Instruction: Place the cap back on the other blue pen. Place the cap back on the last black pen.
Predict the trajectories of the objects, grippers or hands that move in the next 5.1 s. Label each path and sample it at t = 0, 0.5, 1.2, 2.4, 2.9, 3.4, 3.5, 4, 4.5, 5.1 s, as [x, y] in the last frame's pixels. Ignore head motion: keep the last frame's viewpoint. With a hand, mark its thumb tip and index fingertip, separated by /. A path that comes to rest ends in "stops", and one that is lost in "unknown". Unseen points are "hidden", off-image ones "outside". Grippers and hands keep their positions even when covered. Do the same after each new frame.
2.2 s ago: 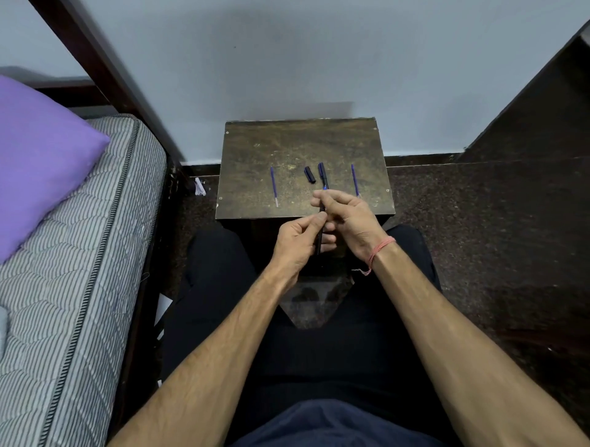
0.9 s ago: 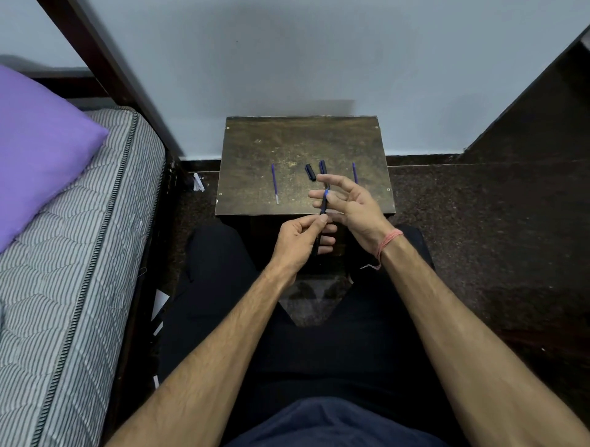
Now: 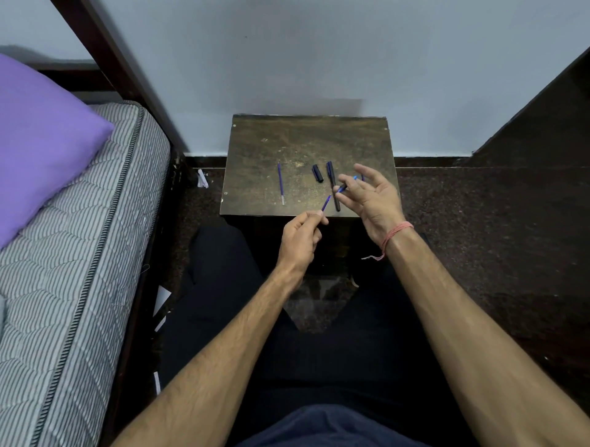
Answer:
black pen barrel: [313, 229] [309, 217] [300, 215] [315, 223] [314, 217] [310, 216] [308, 216] [292, 212] [273, 212] [276, 213]
blue and black pen tip section: [348, 183] [325, 184] [317, 184] stops
blue ink refill: [324, 206] [315, 188] [303, 185] [376, 170] [377, 172] [368, 175] [370, 175] [364, 174] stops
blue ink refill: [281, 183] [281, 183] [281, 183] [281, 183] [281, 183] [281, 183] [281, 183] [281, 183] [283, 186] [284, 202]
left hand: [318, 214]/[328, 224] [314, 206]/[321, 212] [302, 202]/[311, 211] [311, 207]/[336, 214] [312, 212]/[336, 210] [307, 212]/[330, 205] [306, 214]/[326, 203] [295, 211]/[297, 199] [275, 210]/[275, 200] [279, 211]/[276, 201]
right hand: [346, 183]/[353, 171] [322, 189]/[327, 183] [315, 187]/[323, 186] [370, 184]/[366, 180] [373, 181]/[379, 178] [366, 183]/[371, 182] [367, 182]/[372, 181] [307, 178]/[302, 170] [289, 199]/[291, 201] [296, 209]/[294, 215]

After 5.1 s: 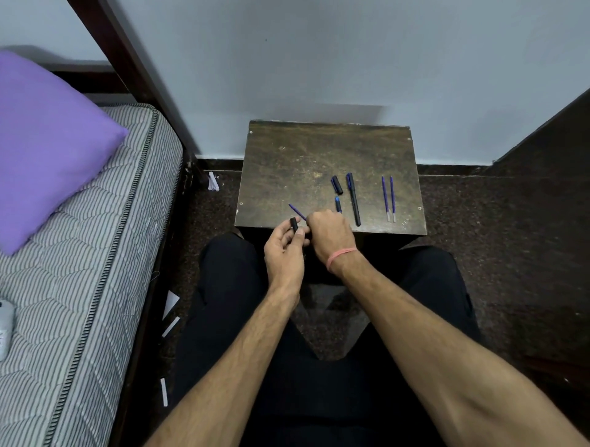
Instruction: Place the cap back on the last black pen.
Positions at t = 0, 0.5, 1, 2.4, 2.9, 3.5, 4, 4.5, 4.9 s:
black pen barrel: [296, 231] [310, 231] [322, 235] [322, 235] [315, 232] [324, 235] [324, 233] [328, 233] [329, 235]
blue and black pen tip section: [338, 204] hidden hidden hidden [325, 188] [343, 183] [338, 187] [335, 205] [338, 209]
blue ink refill: [302, 217] [348, 185] [346, 188] [326, 214] [319, 212] [329, 214] [328, 212] hidden hidden
left hand: [300, 230]/[297, 218] [316, 229]/[320, 214] [329, 235]/[330, 216] [327, 233]/[326, 222] [318, 230]/[321, 220] [327, 233]/[329, 222] [326, 231]/[330, 220] [330, 233]/[332, 221] [330, 236]/[331, 224]
right hand: [316, 227]/[314, 232] [331, 203]/[326, 198] [336, 215]/[331, 209] [337, 205]/[340, 204] [328, 195]/[327, 186] [344, 185]/[341, 180] [338, 193]/[337, 187] [330, 211]/[331, 205] [326, 213]/[341, 213]

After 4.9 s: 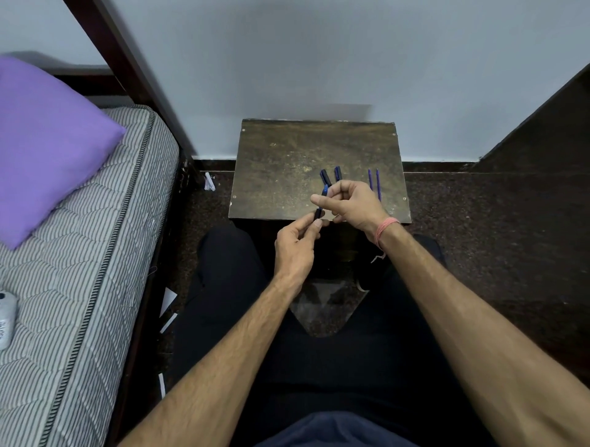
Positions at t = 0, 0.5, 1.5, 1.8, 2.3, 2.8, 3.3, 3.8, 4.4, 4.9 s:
black pen barrel: [316, 220] [322, 217] [325, 219] [326, 219] [328, 221] [325, 218] [317, 217] [308, 211] [317, 214] [324, 207]
blue and black pen tip section: [324, 195] [326, 192] [329, 196] [335, 195] [331, 196] [325, 190] [317, 194] [308, 190] hidden hidden
dark blue pen cap: [324, 176] [324, 176] [324, 176] [324, 176] [324, 176] [324, 176] [327, 174] [310, 170] [322, 186] [328, 181]
left hand: [317, 221]/[318, 211] [321, 216]/[328, 206] [325, 216]/[330, 206] [327, 217]/[330, 208] [328, 216]/[336, 207] [328, 213]/[329, 206] [319, 215]/[323, 211] [310, 212]/[313, 206] [318, 216]/[323, 212] [324, 207]/[329, 203]
right hand: [312, 199]/[327, 199] [326, 192]/[321, 188] [326, 189]/[322, 190] [321, 192]/[334, 197] [332, 191]/[326, 187] [323, 188]/[321, 191] [329, 173]/[323, 170] [309, 176]/[312, 165] [321, 191]/[317, 183] [326, 187]/[321, 185]

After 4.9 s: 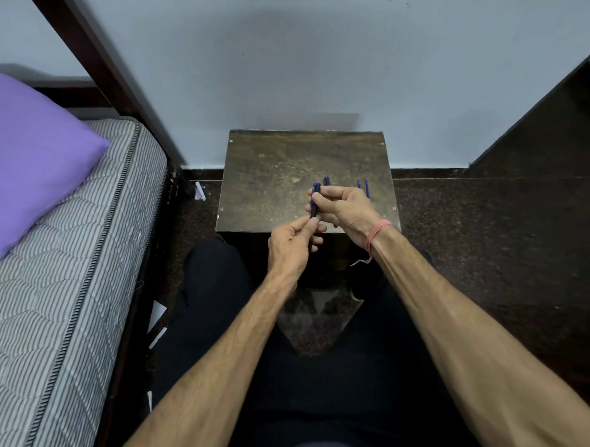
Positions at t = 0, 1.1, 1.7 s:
black pen barrel: [313, 219] [303, 206] [306, 203]
dark blue pen cap: [315, 194] [303, 183] [306, 183]
black pen with blue cap: [326, 182] [309, 185] [314, 183]
left hand: [312, 220]/[318, 215] [302, 200]/[299, 197] [315, 201]/[301, 196]
right hand: [313, 199]/[309, 197] [311, 200]/[310, 199] [364, 192]/[374, 192]

